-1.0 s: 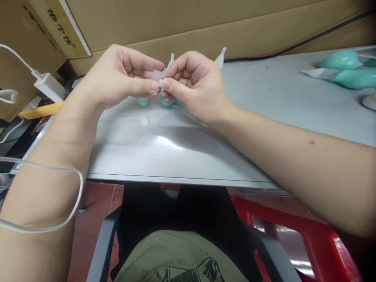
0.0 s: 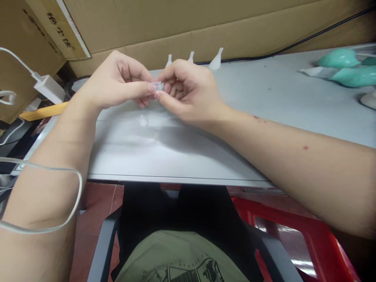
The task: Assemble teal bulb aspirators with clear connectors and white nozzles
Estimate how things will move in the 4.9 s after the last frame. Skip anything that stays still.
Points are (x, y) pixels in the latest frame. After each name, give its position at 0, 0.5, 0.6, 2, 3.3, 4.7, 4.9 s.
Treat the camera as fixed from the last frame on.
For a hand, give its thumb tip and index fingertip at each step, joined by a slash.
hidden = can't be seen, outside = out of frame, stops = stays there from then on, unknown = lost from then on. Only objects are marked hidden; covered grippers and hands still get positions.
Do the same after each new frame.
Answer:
teal bulb: (142, 103) (142, 103) (142, 103) (105, 60) (138, 81) stops
clear connector: (158, 87) (157, 87) (157, 87) (155, 95) (160, 77) (162, 79) (161, 82)
left hand: (169, 86)/(157, 92) (174, 78)/(158, 91) (173, 78)/(158, 91) (106, 32)/(114, 44) (153, 94)/(146, 87) (163, 90)/(146, 83) (169, 92)/(145, 87)
right hand: (148, 88)/(155, 90) (145, 94)/(158, 91) (144, 95)/(158, 92) (145, 91)/(165, 92) (144, 71)/(171, 75) (143, 75)/(169, 80) (141, 84)/(168, 83)

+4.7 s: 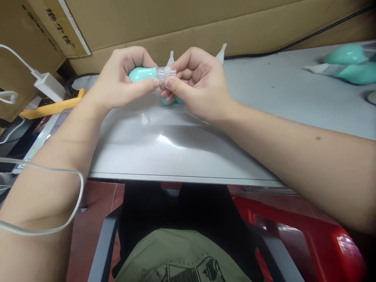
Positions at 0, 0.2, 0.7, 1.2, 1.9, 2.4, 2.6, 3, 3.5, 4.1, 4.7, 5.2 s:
teal bulb: (142, 75) (142, 77) (141, 78) (141, 83) (128, 83) (128, 86) (128, 92) (131, 95) (138, 86) stops
clear connector: (166, 74) (164, 77) (164, 80) (162, 82) (137, 57) (140, 61) (141, 68) (147, 71) (155, 80) (152, 81) stops
white nozzle: (145, 119) (145, 119) (145, 119) (145, 119) (146, 118) (160, 112) (163, 97) (162, 103) (163, 77) (165, 79) (163, 80) (163, 83)
left hand: (167, 86)/(149, 79) (173, 88)/(148, 82) (169, 98)/(148, 84) (169, 95)/(155, 87) (139, 69)/(144, 68) (151, 72)/(139, 75) (149, 81)/(143, 81) (154, 83)/(148, 83) (164, 93)/(148, 96) (157, 92)/(154, 97) (152, 89)/(143, 101) (152, 91)/(148, 101)
right hand: (147, 69)/(172, 75) (144, 79)/(171, 78) (148, 77)/(169, 80) (142, 85)/(166, 80) (152, 120)/(146, 133) (163, 114)/(153, 116) (158, 107)/(155, 103) (149, 115)/(151, 102) (142, 67)/(168, 78) (150, 89)/(158, 85) (150, 87)/(158, 88) (158, 87)/(157, 91)

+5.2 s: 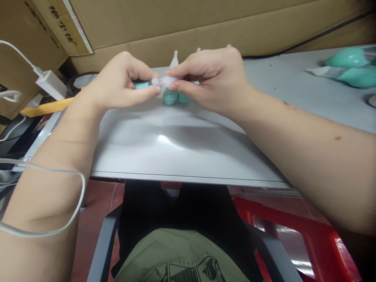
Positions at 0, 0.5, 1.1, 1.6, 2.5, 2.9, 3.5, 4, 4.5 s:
teal bulb: (141, 85) (142, 86) (143, 86) (144, 86) (135, 62) (150, 92) (154, 91) stops
clear connector: (157, 81) (158, 82) (160, 82) (161, 81) (148, 48) (145, 72) (151, 75) stops
white nozzle: (169, 81) (170, 82) (173, 82) (179, 79) (167, 31) (147, 53) (160, 55) stops
left hand: (159, 89)/(154, 99) (160, 90)/(154, 98) (163, 90)/(153, 97) (158, 89)/(150, 91) (172, 59)/(149, 62) (163, 81)/(146, 72) outside/(111, 36) (125, 23)/(102, 35) (118, 27)/(109, 40)
right hand: (165, 85)/(163, 89) (167, 86)/(164, 88) (164, 86)/(164, 84) (160, 85)/(166, 86) (175, 55)/(176, 7) (177, 14)/(210, 11) outside/(242, 43) (231, 24)/(240, 51) (221, 46)/(221, 50)

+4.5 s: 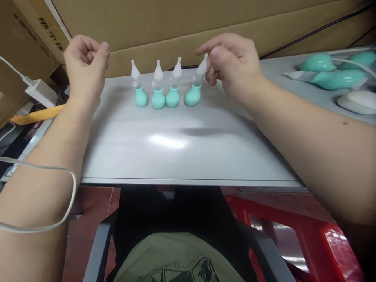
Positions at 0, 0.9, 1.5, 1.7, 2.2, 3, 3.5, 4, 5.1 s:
teal bulb: (192, 96) (168, 97) (162, 87) (163, 87) (166, 87) (171, 104) (174, 106) (174, 103) (174, 103)
clear connector: (197, 79) (183, 81) (177, 77) (179, 77) (182, 75) (201, 60) (182, 92) (177, 90) (169, 101)
white nozzle: (202, 67) (205, 62) (197, 70) (198, 69) (201, 67) (212, 53) (199, 75) (192, 80) (175, 127)
left hand: (98, 41)/(94, 51) (189, 95)/(182, 85) (177, 89)/(167, 90) (189, 92)/(169, 95) (203, 80)/(175, 97) (182, 107)/(185, 101) (176, 106)/(175, 107) (184, 105)/(183, 92) (167, 109)/(170, 105)
right hand: (192, 58)/(196, 60) (177, 72)/(188, 85) (164, 88)/(180, 79) (167, 86)/(184, 77) (175, 82)/(186, 75) (191, 57)/(212, 54) (176, 94)/(183, 86) (174, 98)/(183, 84) (174, 133)/(180, 130)

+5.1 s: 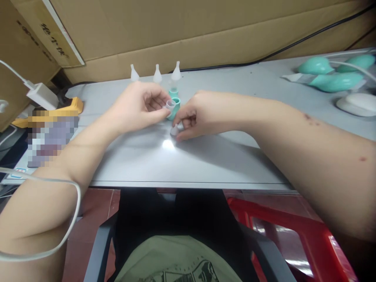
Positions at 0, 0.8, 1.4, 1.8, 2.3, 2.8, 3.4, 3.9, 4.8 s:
teal bulb: (173, 93) (173, 93) (173, 93) (184, 77) (154, 92) (153, 97) (154, 110) stops
clear connector: (174, 85) (174, 85) (174, 85) (197, 56) (169, 80) (171, 81) (169, 94) (165, 100) (155, 94)
white nozzle: (176, 73) (176, 73) (176, 73) (213, 40) (186, 70) (191, 68) (182, 78) (176, 85) (168, 89)
clear connector: (169, 105) (175, 118) (174, 123) stops
left hand: (168, 112)/(170, 109) (170, 121)/(171, 123) (167, 124)/(165, 121) (172, 91)/(160, 88) (171, 97)/(167, 100) (192, 98)/(169, 102) (160, 109)/(156, 105) (158, 112)/(156, 105) (165, 98)/(150, 100)
right hand: (175, 137)/(180, 133) (176, 121)/(180, 121) (163, 90)/(178, 75) (170, 71)/(199, 65) (149, 89)/(171, 89) (166, 55)/(172, 85) (157, 99)/(174, 81) (156, 98)/(167, 93) (156, 93)/(167, 97)

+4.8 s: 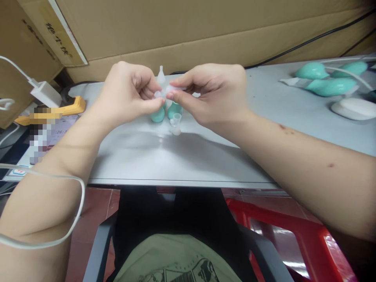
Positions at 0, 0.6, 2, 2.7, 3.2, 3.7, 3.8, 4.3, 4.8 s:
teal bulb: (161, 98) (161, 98) (161, 98) (164, 72) (161, 67) (202, 54) (206, 75) (194, 102) (191, 104)
clear connector: (160, 88) (160, 88) (160, 88) (178, 53) (175, 54) (253, 2) (232, 48) (206, 75) (196, 71)
white nozzle: (161, 76) (161, 76) (161, 76) (191, 33) (194, 32) outside (245, 35) (226, 53) (218, 56)
clear connector: (160, 95) (155, 103) (156, 125) stops
white nozzle: (173, 91) (158, 135) stops
left hand: (169, 99)/(155, 100) (156, 111)/(156, 107) (154, 85)/(152, 80) (146, 81)/(149, 53) (176, 74)/(168, 83) (212, 55)/(211, 58) (216, 80)/(212, 77) (193, 104)/(195, 104) (205, 77)/(206, 91)
right hand: (161, 94)/(171, 98) (158, 133)/(161, 136) (166, 91)/(171, 86) (151, 58)/(181, 52) (158, 45)/(183, 56) outside (233, 22)/(241, 38) (198, 66)/(211, 67) (197, 74)/(206, 66)

